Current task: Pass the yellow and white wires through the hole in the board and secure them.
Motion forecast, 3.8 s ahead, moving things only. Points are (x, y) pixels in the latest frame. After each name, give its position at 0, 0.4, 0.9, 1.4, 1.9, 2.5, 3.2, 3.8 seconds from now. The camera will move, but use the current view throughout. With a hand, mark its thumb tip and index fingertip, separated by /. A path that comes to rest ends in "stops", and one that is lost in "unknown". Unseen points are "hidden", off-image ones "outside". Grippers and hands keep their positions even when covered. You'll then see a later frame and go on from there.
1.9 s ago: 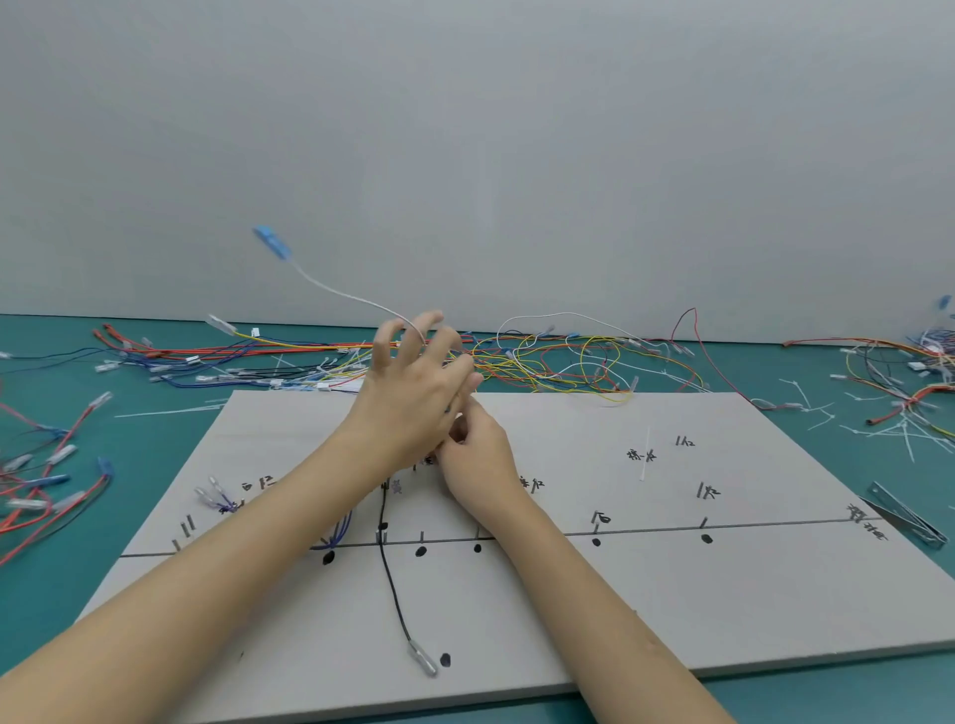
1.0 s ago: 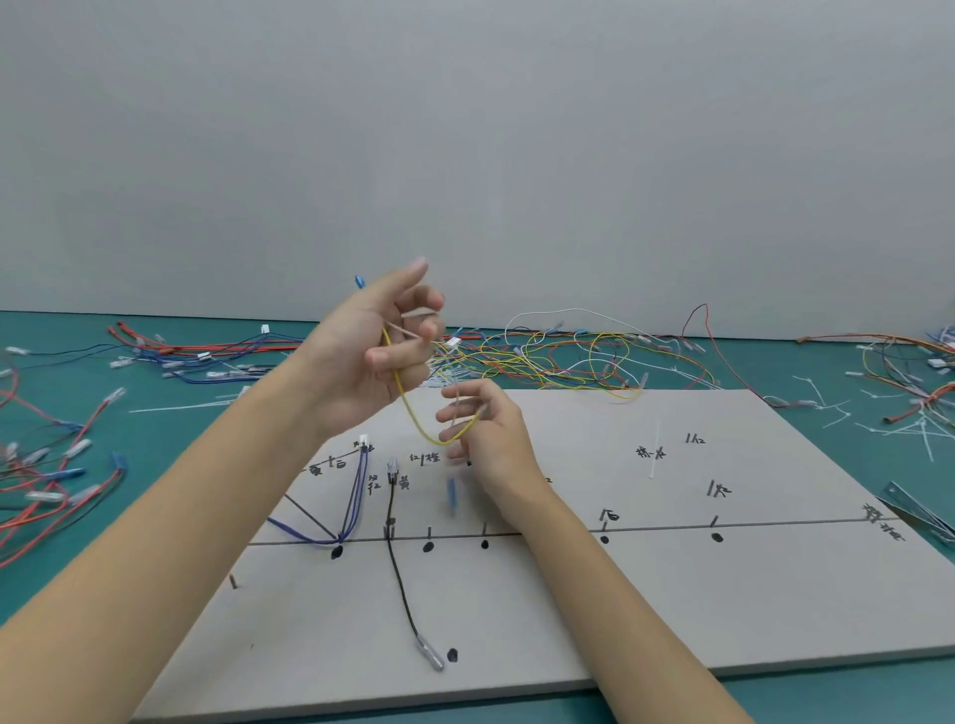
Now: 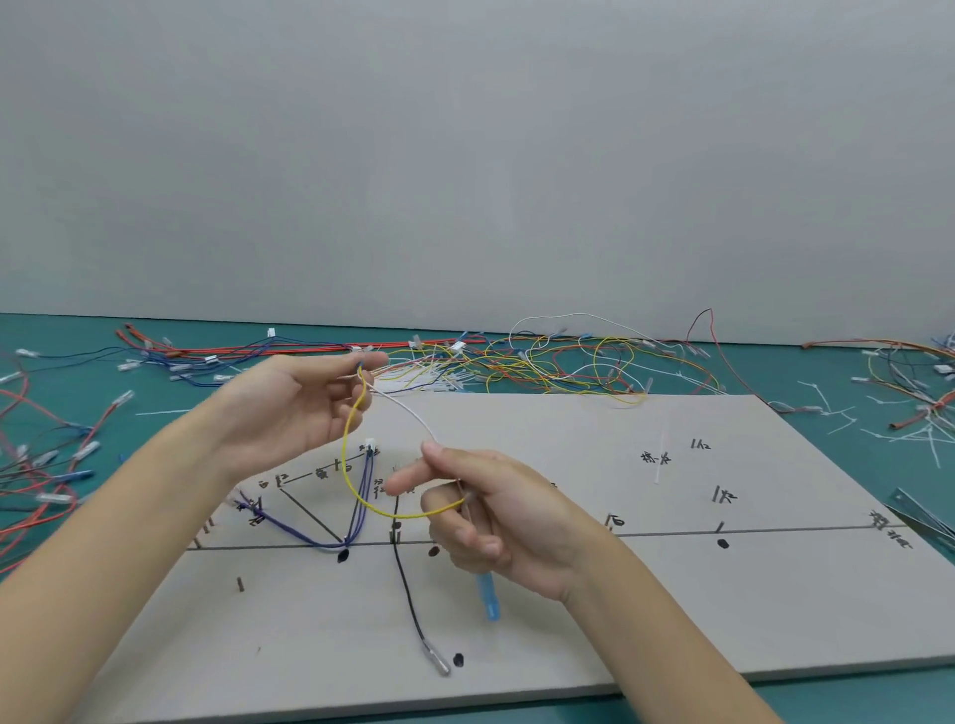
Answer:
yellow and white wire pair: (345, 448) (405, 463) (413, 461) (382, 468) (328, 466) (298, 472) (333, 466) (339, 487)
left hand: (364, 360)/(393, 362) (363, 369)/(384, 373) (359, 364)/(380, 368) (345, 350)/(357, 366) (353, 363)/(354, 382) (339, 438)/(348, 431) (327, 454)/(345, 439) (329, 453)/(344, 449)
right hand: (421, 444)/(385, 486) (366, 506)/(355, 552) (397, 466)/(349, 498) (394, 473)/(370, 470) (382, 466)/(337, 508) (428, 482)/(407, 504) (423, 505)/(407, 515) (378, 547)/(355, 544)

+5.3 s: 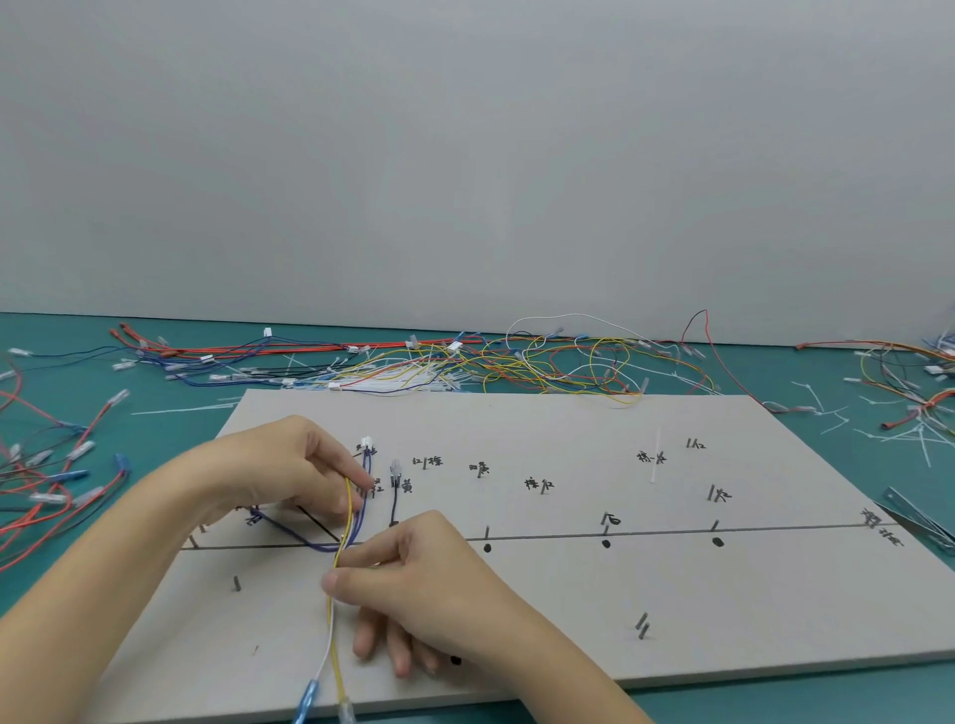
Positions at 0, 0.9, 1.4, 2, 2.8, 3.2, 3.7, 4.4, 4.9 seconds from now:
yellow and white wire pair: (349, 519) (356, 517) (355, 520) (338, 528) (337, 527) (337, 525) (325, 537) (360, 549) (366, 529)
left hand: (338, 514)/(363, 500) (351, 527)/(364, 509) (357, 587)/(384, 497) (293, 524)/(314, 497) (237, 493)/(257, 463) (232, 510)/(235, 492) (241, 510)/(251, 479) (361, 536)/(362, 527) (365, 526)/(358, 514)
right hand: (323, 572)/(329, 601) (354, 561)/(366, 593) (353, 552)/(348, 597) (359, 555)/(350, 579) (368, 563)/(348, 578) (368, 562)/(333, 564) (362, 559)/(326, 551) (400, 559)/(386, 572) (437, 522)/(424, 540)

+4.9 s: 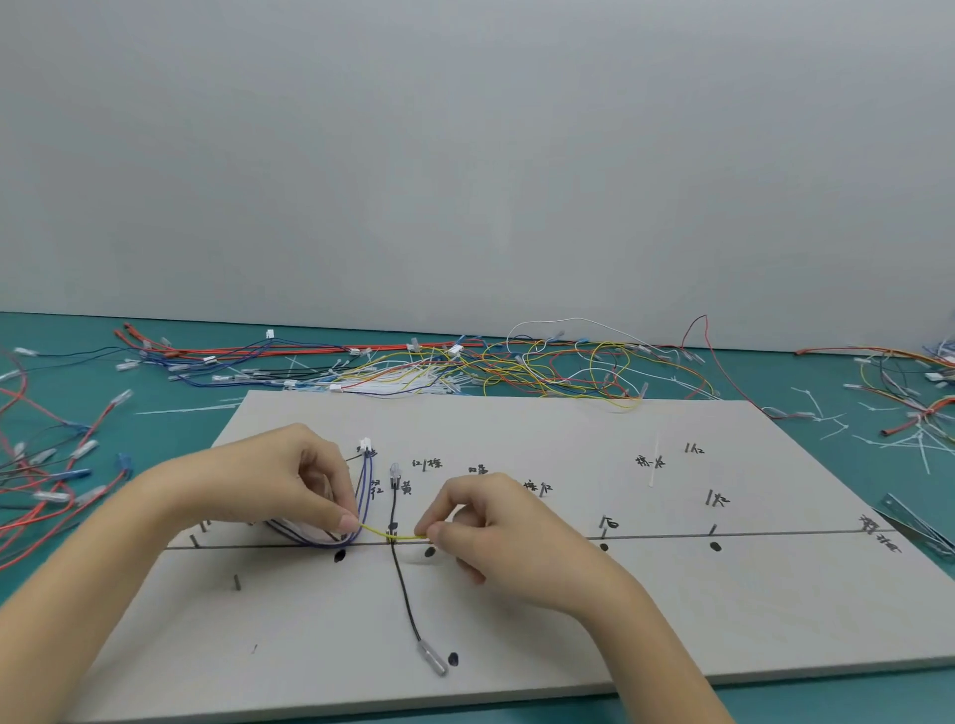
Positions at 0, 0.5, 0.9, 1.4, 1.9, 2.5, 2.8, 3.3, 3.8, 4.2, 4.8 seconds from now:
yellow and white wire pair: (366, 530) (361, 554) (388, 540) (406, 526) (397, 519) (396, 529) (395, 533) (395, 537) (397, 473) (395, 535) (400, 522)
left hand: (364, 526)/(358, 515) (344, 544)/(345, 523) (379, 537)/(395, 535) (400, 544)/(393, 535) (398, 548)/(383, 532) (399, 548)/(405, 519) (409, 542)/(412, 531) (398, 556)/(417, 533) (414, 536)/(427, 530) (393, 545)/(413, 537) (380, 541)/(356, 507)
right hand: (436, 524)/(422, 541) (437, 534)/(434, 550) (443, 514)/(472, 524) (432, 471)/(414, 457) (395, 453)/(380, 434) (400, 466)/(390, 455) (390, 467)/(390, 458) (397, 464)/(389, 461) (395, 454)/(389, 442) (389, 444)/(383, 430) (401, 443)/(397, 423)

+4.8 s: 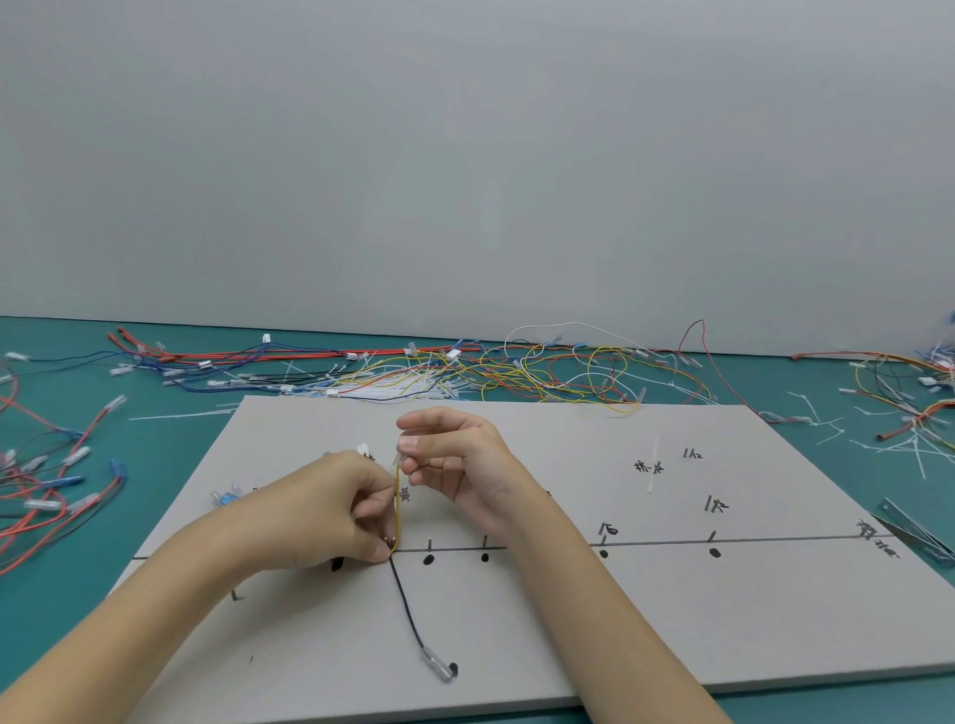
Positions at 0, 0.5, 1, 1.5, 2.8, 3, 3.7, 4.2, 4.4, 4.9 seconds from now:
yellow and white wire pair: (398, 530) (397, 531) (395, 531) (392, 530) (393, 529) (394, 527) (371, 553) (359, 559) stops
left hand: (378, 549)/(354, 515) (392, 550)/(404, 543) (393, 553)/(405, 544) (394, 553)/(409, 542) (393, 548)/(405, 473) (393, 548)/(410, 476) (408, 518)/(419, 480) (397, 488)/(413, 478) (393, 484)/(409, 482) (392, 476)/(407, 475)
right hand: (400, 449)/(395, 430) (390, 456)/(393, 431) (391, 453)/(395, 432) (389, 453)/(393, 438) (403, 464)/(398, 458) (397, 465)/(395, 459) (413, 459)/(393, 462) (418, 460)/(396, 462) (415, 462)/(394, 462) (425, 464)/(396, 462)

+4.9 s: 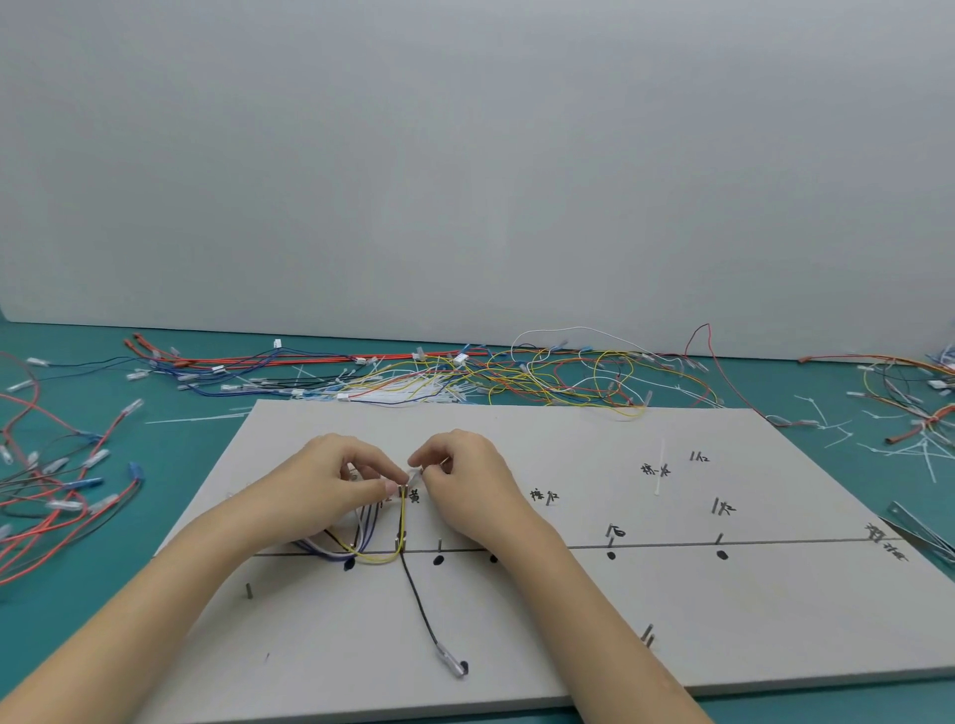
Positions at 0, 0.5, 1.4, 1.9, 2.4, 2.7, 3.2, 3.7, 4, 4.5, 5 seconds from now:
left hand: (401, 478)/(417, 476) (388, 506)/(380, 509) (346, 503)/(357, 469) (287, 447)/(292, 427) (289, 446)/(282, 411) (275, 447)/(285, 412) (247, 452)/(290, 405) (243, 458)/(298, 411) (248, 454)/(302, 416) (254, 447)/(300, 413) (258, 443)/(301, 414)
right hand: (434, 467)/(405, 464) (443, 463)/(410, 463) (442, 464)/(411, 472) (443, 462)/(410, 470) (441, 460)/(410, 468) (440, 461)/(409, 469) (440, 461)/(411, 469) (440, 457)/(416, 450) (446, 442)/(418, 435) (484, 375)/(477, 355) (483, 394)/(480, 395)

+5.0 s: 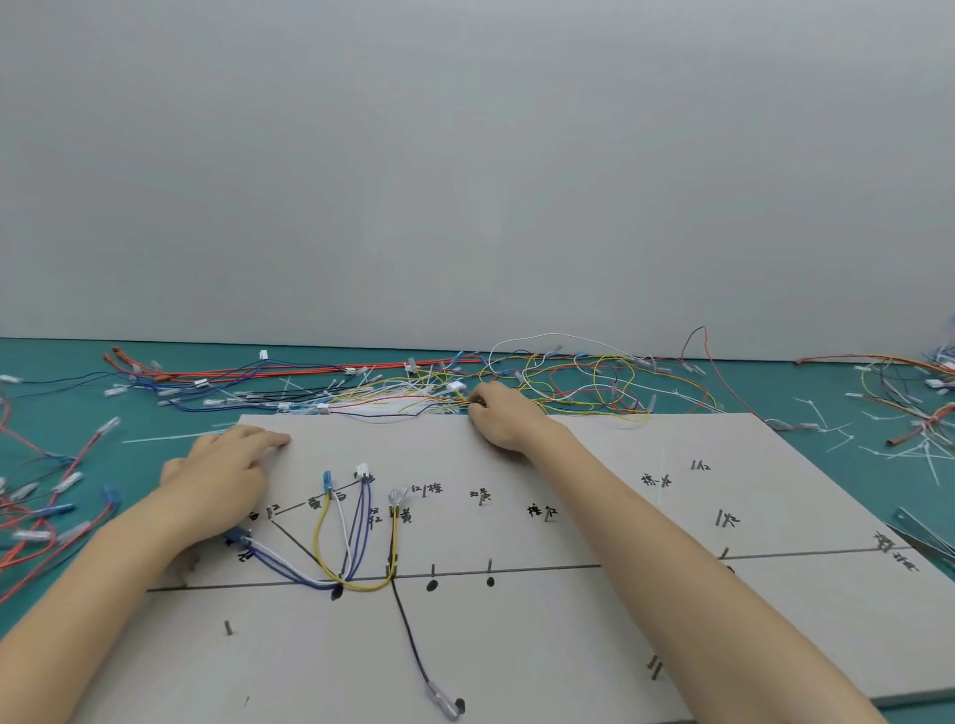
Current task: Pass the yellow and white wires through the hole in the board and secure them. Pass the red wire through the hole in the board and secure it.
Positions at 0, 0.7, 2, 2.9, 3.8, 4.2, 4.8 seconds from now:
red wire with blue connector: hidden hidden hidden (375, 365) (336, 235) (424, 293) (428, 305)
left hand: (242, 461)/(288, 429) (344, 382)/(348, 371) (376, 376)/(348, 378) (369, 371)/(348, 378) (370, 296)/(332, 245) (415, 361)/(400, 295) (321, 339)/(323, 335)
right hand: (477, 404)/(474, 405) (473, 406)/(466, 406) (473, 406)/(469, 400) (474, 405)/(471, 402) (475, 405)/(475, 389) (419, 323)/(442, 320) (552, 253)/(535, 268)

